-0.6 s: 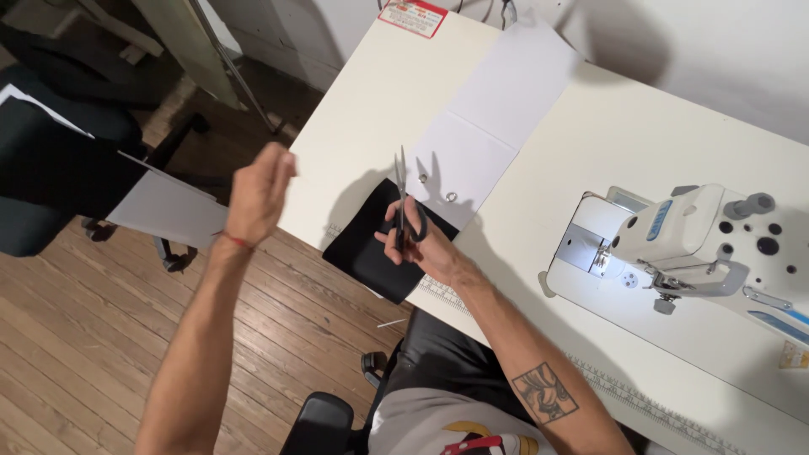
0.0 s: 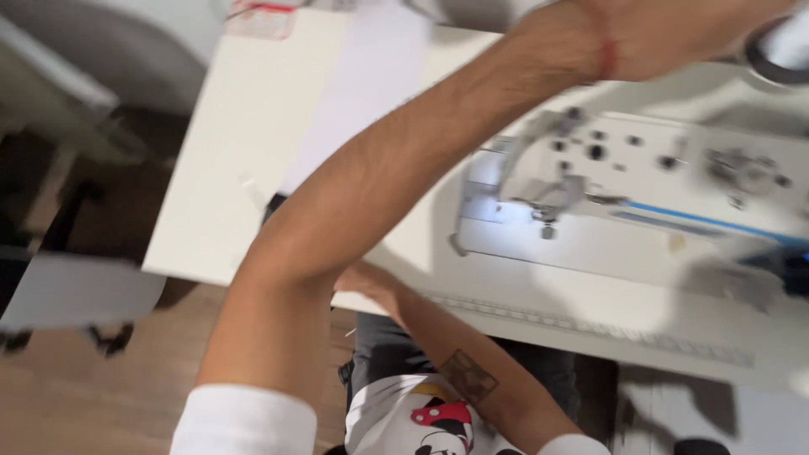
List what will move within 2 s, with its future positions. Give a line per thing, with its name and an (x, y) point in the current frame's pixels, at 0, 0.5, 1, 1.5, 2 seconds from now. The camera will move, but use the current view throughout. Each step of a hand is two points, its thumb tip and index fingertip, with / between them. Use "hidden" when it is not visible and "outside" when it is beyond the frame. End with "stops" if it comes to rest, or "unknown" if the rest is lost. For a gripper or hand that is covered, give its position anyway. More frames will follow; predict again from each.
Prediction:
black-handled scissors: (269, 202) (235, 246) (269, 220) (305, 192) (448, 213)
right hand: (325, 272)/(310, 262) (347, 261)/(339, 252) (270, 263)/(265, 273) (291, 203)/(283, 202) (433, 243)/(455, 209)

